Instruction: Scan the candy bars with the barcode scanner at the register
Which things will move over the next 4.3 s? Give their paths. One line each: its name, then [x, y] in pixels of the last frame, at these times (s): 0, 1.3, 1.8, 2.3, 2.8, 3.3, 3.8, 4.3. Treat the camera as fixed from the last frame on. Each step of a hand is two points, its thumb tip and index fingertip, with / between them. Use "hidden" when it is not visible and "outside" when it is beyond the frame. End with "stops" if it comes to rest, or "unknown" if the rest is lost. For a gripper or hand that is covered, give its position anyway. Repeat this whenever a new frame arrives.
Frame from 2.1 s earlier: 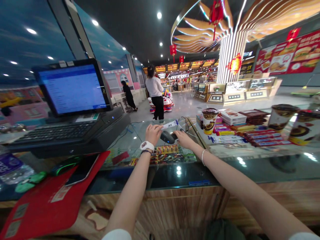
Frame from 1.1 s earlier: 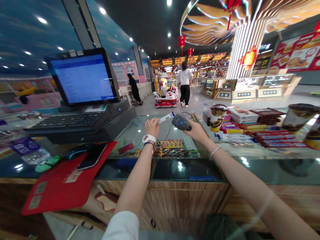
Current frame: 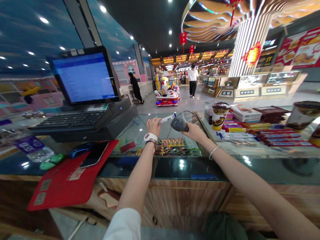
dark gray barcode scanner: [180, 125] [175, 135] [173, 136] [174, 136] [174, 139] [173, 139] [173, 139] [176, 135]
white and blue candy bar: [167, 119] [158, 121] [142, 121] [141, 126] [140, 126] [138, 125] [135, 125] [136, 121]
left hand: [160, 124]/[162, 120] [156, 127]/[155, 126] [142, 127]/[140, 127] [142, 129]/[140, 130] [145, 132]/[144, 133] [145, 130]/[142, 129] [145, 130]/[140, 128] [151, 128]/[148, 124]
right hand: [182, 131]/[184, 128] [182, 140]/[176, 132] [181, 141]/[176, 134] [182, 142]/[176, 136] [182, 142]/[176, 136] [181, 143]/[175, 137] [181, 143]/[174, 136] [186, 139]/[176, 131]

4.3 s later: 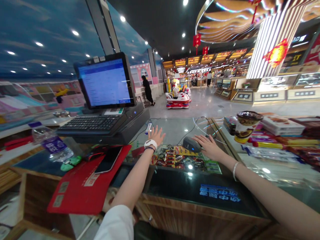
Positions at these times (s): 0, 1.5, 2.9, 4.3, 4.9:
white and blue candy bar: [271, 155] [271, 155] [277, 151] [199, 131] [193, 128]
left hand: [165, 134]/[161, 129] [272, 154]/[269, 142] [265, 147]/[269, 146] [191, 134]/[193, 131] [185, 131]/[187, 128]
right hand: [203, 149]/[192, 139] [284, 154]/[276, 140] [287, 151]/[280, 147] [209, 135]/[204, 130] [213, 142]/[203, 134]

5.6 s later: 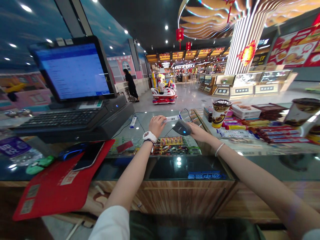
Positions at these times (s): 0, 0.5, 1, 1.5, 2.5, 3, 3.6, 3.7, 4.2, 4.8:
dark gray barcode scanner: [182, 127] [186, 120] [182, 124] [183, 123] [184, 134] stops
white and blue candy bar: [172, 119] [170, 117] [169, 117] [170, 117] [173, 117] [175, 117] [151, 118] [146, 122] [139, 130] [137, 127]
left hand: [165, 123]/[167, 120] [164, 122]/[165, 119] [163, 123]/[164, 120] [163, 123]/[164, 120] [166, 123]/[168, 120] [168, 123]/[170, 120] [149, 125]/[149, 122] [145, 126]/[145, 122] [135, 130]/[137, 127] [132, 130]/[136, 130]
right hand: [188, 133]/[181, 125] [188, 128]/[185, 120] [187, 131]/[186, 125] [187, 130]/[187, 126] [192, 136]/[183, 130] [193, 128]/[182, 121] [155, 134]/[149, 125] [150, 134]/[144, 125] [146, 133]/[140, 129] [136, 135]/[137, 131]

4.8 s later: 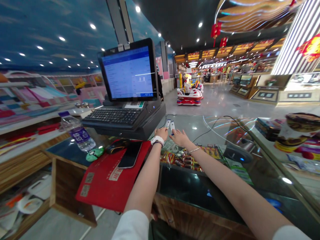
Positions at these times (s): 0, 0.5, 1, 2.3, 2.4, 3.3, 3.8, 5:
white and blue candy bar: [309, 163] [309, 163] [309, 163] [309, 163] [309, 163] [309, 163] [308, 156] [309, 145]
left hand: [166, 131]/[169, 130] [165, 130]/[168, 132] [163, 132]/[167, 130] [218, 148]/[220, 136] [232, 153]/[235, 141] outside outside [317, 149]/outside
right hand: [170, 136]/[170, 132] [169, 136]/[168, 131] [168, 136]/[167, 131] [229, 150]/[225, 131] [243, 155]/[239, 136] outside outside outside

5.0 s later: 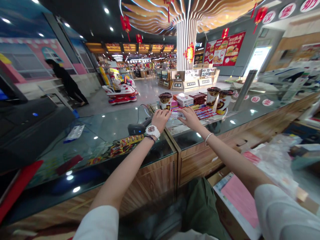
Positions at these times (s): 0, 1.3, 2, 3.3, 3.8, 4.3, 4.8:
dark gray barcode scanner: [137, 129] [137, 129] [137, 129] [136, 115] [133, 121] stops
white and blue candy bar: [175, 115] [138, 115] [136, 114] [123, 117] stops
left hand: [168, 116]/[172, 114] [127, 121]/[129, 115] [121, 122]/[128, 118] [113, 124]/[118, 119] [111, 125]/[116, 121] stops
right hand: [178, 118]/[175, 112] [141, 111]/[144, 111] [149, 114]/[145, 112] [141, 123]/[140, 118] [140, 127]/[140, 123] [140, 127]/[141, 124] [140, 127]/[138, 122]

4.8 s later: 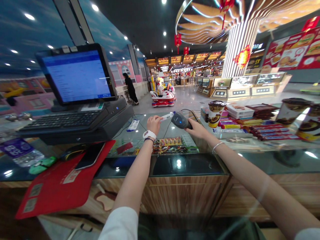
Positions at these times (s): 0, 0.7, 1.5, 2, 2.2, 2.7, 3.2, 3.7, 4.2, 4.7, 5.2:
dark gray barcode scanner: [181, 121] [186, 132] [184, 135] stops
white and blue candy bar: [166, 117] [169, 117] [157, 118] [142, 119] [143, 119] [143, 119] [134, 124] [136, 127] stops
left hand: [160, 122]/[164, 119] [161, 123]/[165, 120] [151, 126]/[152, 122] [141, 128]/[140, 125] [143, 127]/[141, 125] [144, 129]/[143, 126] [133, 133]/[137, 127] [130, 134]/[134, 128] [130, 132]/[135, 130] stops
right hand: [184, 129]/[183, 123] [194, 133]/[183, 129] [183, 127]/[173, 121] [147, 133]/[143, 125] [142, 137]/[141, 125] [144, 136]/[143, 125] [138, 134]/[135, 127] [133, 134]/[134, 128] stops

